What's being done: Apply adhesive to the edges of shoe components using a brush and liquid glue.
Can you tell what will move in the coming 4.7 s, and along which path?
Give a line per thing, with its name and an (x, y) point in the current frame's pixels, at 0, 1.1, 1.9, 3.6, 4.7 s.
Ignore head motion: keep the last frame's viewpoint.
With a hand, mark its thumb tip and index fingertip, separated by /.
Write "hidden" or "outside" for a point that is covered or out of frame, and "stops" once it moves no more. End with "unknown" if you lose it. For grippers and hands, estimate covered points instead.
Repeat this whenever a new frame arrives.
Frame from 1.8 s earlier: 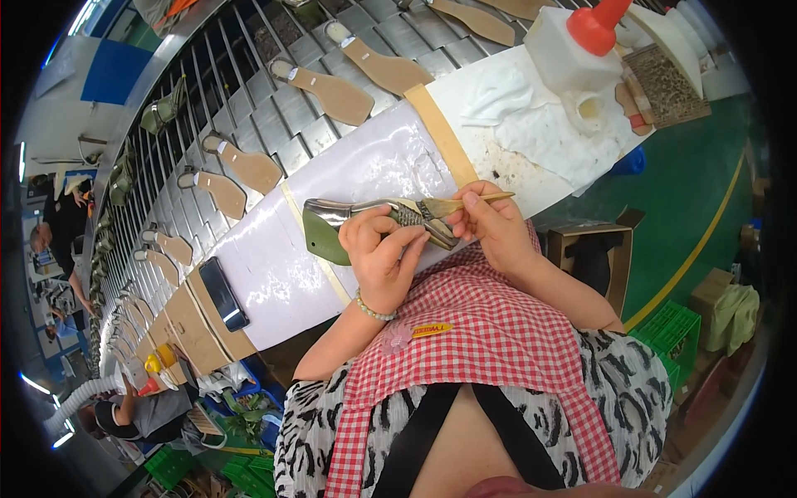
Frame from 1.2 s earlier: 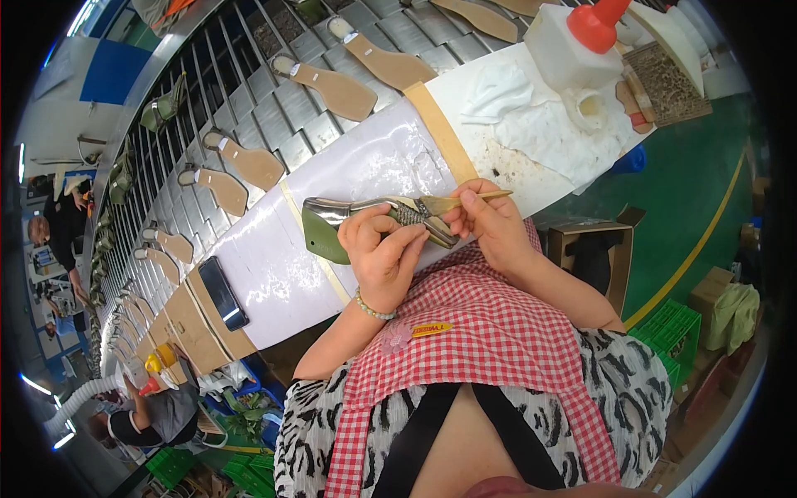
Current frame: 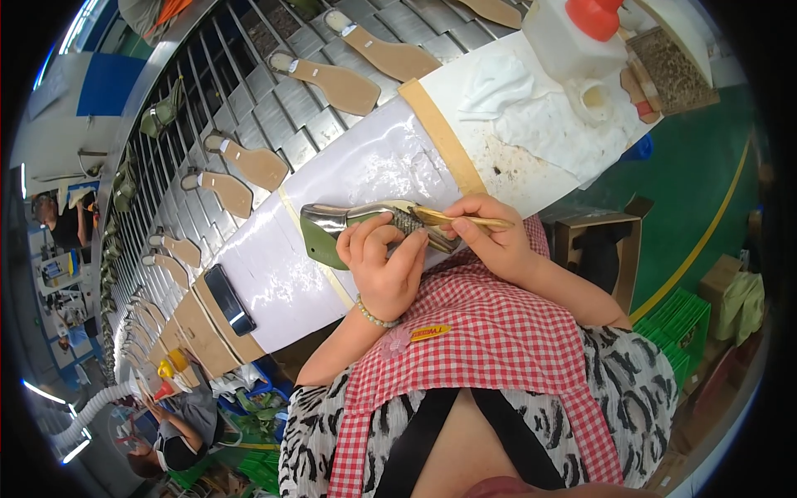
wooden-handled glue brush: (458, 220) (458, 214) (456, 203) (449, 213) (567, 165)
silver sandal on green last: (371, 230) (376, 230) (381, 228) (364, 244) (285, 123)
right hand: (457, 224)/(448, 214) (458, 215)/(447, 211) (446, 222)/(436, 210) (436, 238)/(429, 213) (533, 189)/(541, 163)

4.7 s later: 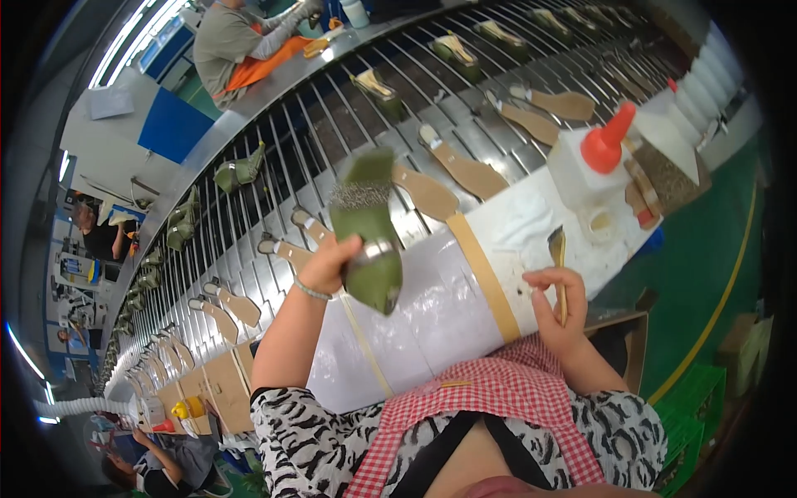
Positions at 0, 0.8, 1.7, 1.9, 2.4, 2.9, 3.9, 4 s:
wooden-handled glue brush: (560, 274) (521, 269) (551, 286) (545, 275) (529, 311) (520, 332) (478, 341) (476, 345)
silver sandal on green last: (369, 232) (351, 128) stops
crumpled white tissue: (521, 224) (521, 224) (521, 224) (509, 269) (491, 324) (471, 323) (468, 369) (466, 371)
left hand: (363, 245)/(379, 230) (361, 132)/(323, 133) (493, 261)/(490, 255) (494, 271)/(494, 269) (483, 328)/(482, 320) (464, 329)/(466, 327) (446, 378)/(443, 373) (446, 381)/(444, 377)
right hand: (537, 293)/(542, 274) (505, 291)/(500, 270) (533, 303)/(532, 282) (523, 293)/(527, 274) (496, 336)/(518, 307) (478, 340)/(492, 337) (467, 369)/(478, 330) (464, 372)/(475, 334)

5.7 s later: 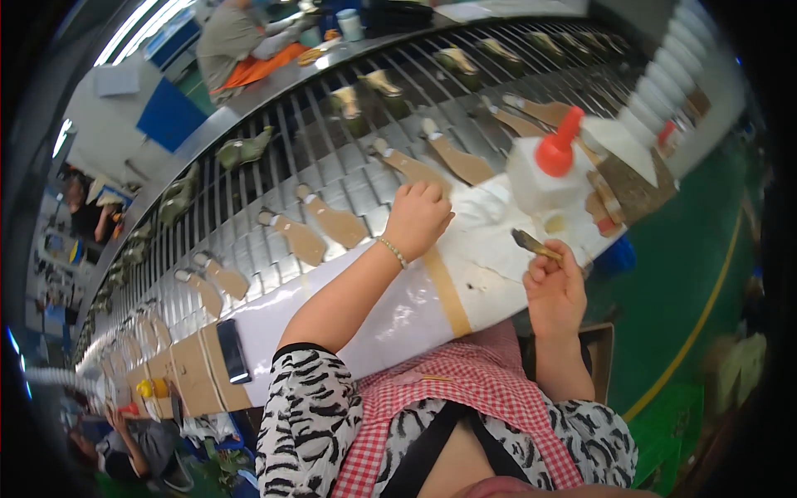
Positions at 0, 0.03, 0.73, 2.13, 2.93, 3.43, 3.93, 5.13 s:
wooden-handled glue brush: (539, 248) (535, 249) (428, 242) (560, 225) (544, 231) (556, 234) (552, 234) (438, 330)
silver sandal on green last: (245, 149) (245, 149) (242, 155) (291, 260) (337, 283) (345, 294) (348, 297) (398, 324)
left hand: (442, 213)/(451, 195) (429, 212)/(437, 195) (255, 154)/(254, 146) (255, 266)/(275, 239) (370, 294)/(346, 261) (385, 302)/(351, 262) (385, 311)/(343, 263) (402, 328)/(386, 296)
right hand: (570, 252)/(548, 241) (567, 253)/(546, 242) (437, 235)/(435, 235) (572, 228)/(576, 222) (548, 235)/(552, 232) (558, 234)/(559, 229) (561, 231)/(558, 238) (430, 341)/(426, 331)

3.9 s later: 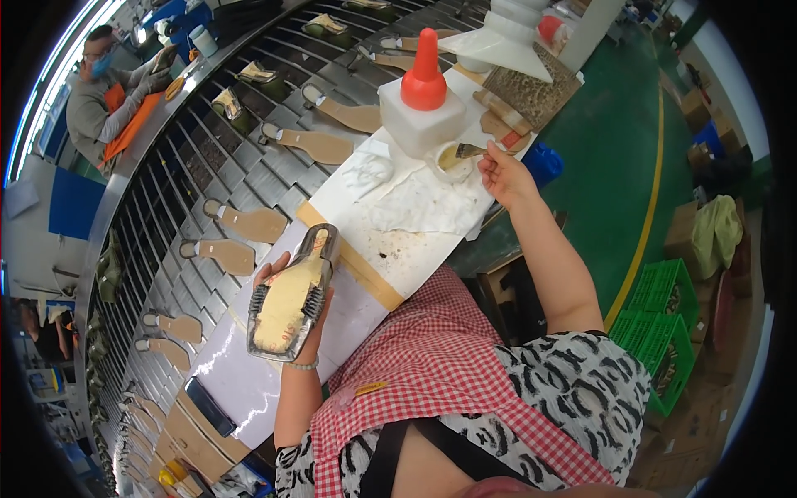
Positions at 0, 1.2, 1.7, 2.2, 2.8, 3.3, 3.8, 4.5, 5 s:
wooden-handled glue brush: (479, 151) (394, 289) (396, 298) (411, 245) (371, 288) (380, 302) (379, 312) (390, 299) (386, 304)
silver sandal on green last: (291, 293) (350, 299) (351, 299) (288, 297) (335, 308) (343, 310) (347, 309) (355, 311) (348, 303)
left hand: (338, 291)/(275, 261) (363, 300)/(332, 275) (358, 298)/(334, 276) (264, 318)/(297, 255) (359, 359)/(358, 289) (363, 360)/(365, 295) (362, 357)/(367, 301) (366, 358)/(372, 304) (356, 347)/(360, 288)
right hand: (488, 145)/(488, 153) (391, 304)/(382, 295) (392, 311)/(386, 303) (419, 250)/(406, 238) (367, 296)/(359, 288) (375, 308)/(367, 300) (370, 320)/(368, 310) (386, 309)/(381, 299) (386, 318)/(377, 310)

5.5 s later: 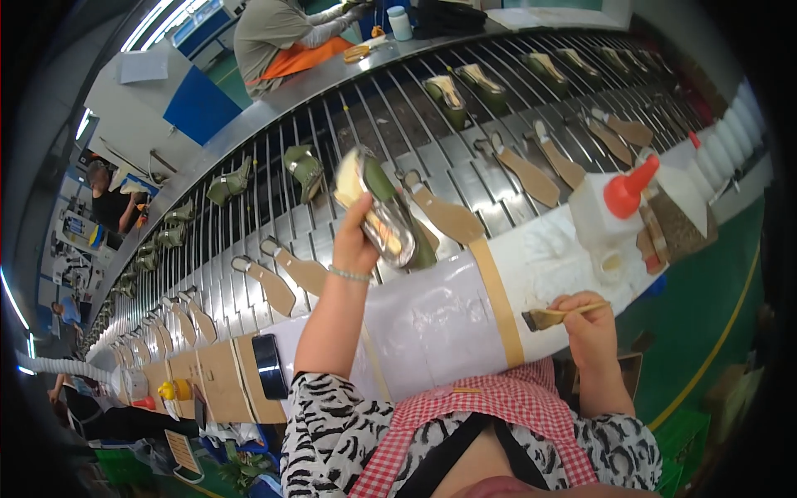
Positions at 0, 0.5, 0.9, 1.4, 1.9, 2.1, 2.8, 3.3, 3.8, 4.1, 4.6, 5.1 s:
wooden-handled glue brush: (563, 314) (520, 293) (521, 284) (603, 260) (598, 256) (599, 256) (610, 260) (622, 264) (511, 356) (505, 352) (506, 363) (505, 364)
silver sandal on green last: (380, 209) (374, 126) (393, 132) stops
silver sandal on green last: (304, 171) (304, 171) (312, 167) (306, 187) (382, 310) (384, 315) (401, 308) (437, 343) (461, 356) stops
left hand: (360, 194)/(381, 183) (385, 126)/(369, 119) (326, 178)/(300, 160) (259, 169)/(264, 159) (367, 272)/(365, 277) (394, 316)/(388, 296) (432, 311)/(398, 274) (469, 347)/(438, 297) (480, 361)/(450, 317) (479, 362)/(451, 320) unknown
right hand: (563, 319)/(563, 308) (521, 297)/(521, 287) (522, 285)/(522, 281) (607, 263)/(611, 261) (602, 255)/(604, 250) (602, 258)/(605, 254) (620, 256)/(614, 259) (632, 272)/(627, 269) (506, 363)/(502, 351) (495, 362)/(491, 354) (496, 373)/(496, 364) (498, 366)/(498, 359)

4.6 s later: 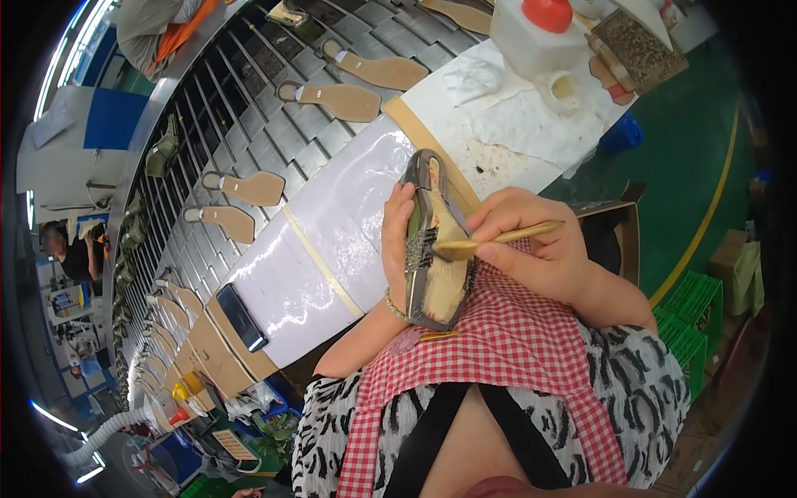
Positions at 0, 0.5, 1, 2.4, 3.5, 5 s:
wooden-handled glue brush: (496, 240) (495, 242) (519, 185) (488, 245) (499, 229) (463, 219)
silver sandal on green last: (436, 239) (437, 240) (363, 215) (431, 252) (436, 256) (432, 260)
right hand: (485, 258)/(482, 245) (485, 247)/(483, 237) (529, 182)/(514, 169) (477, 263)/(474, 255) (486, 232)/(483, 223) (453, 253)/(425, 236)

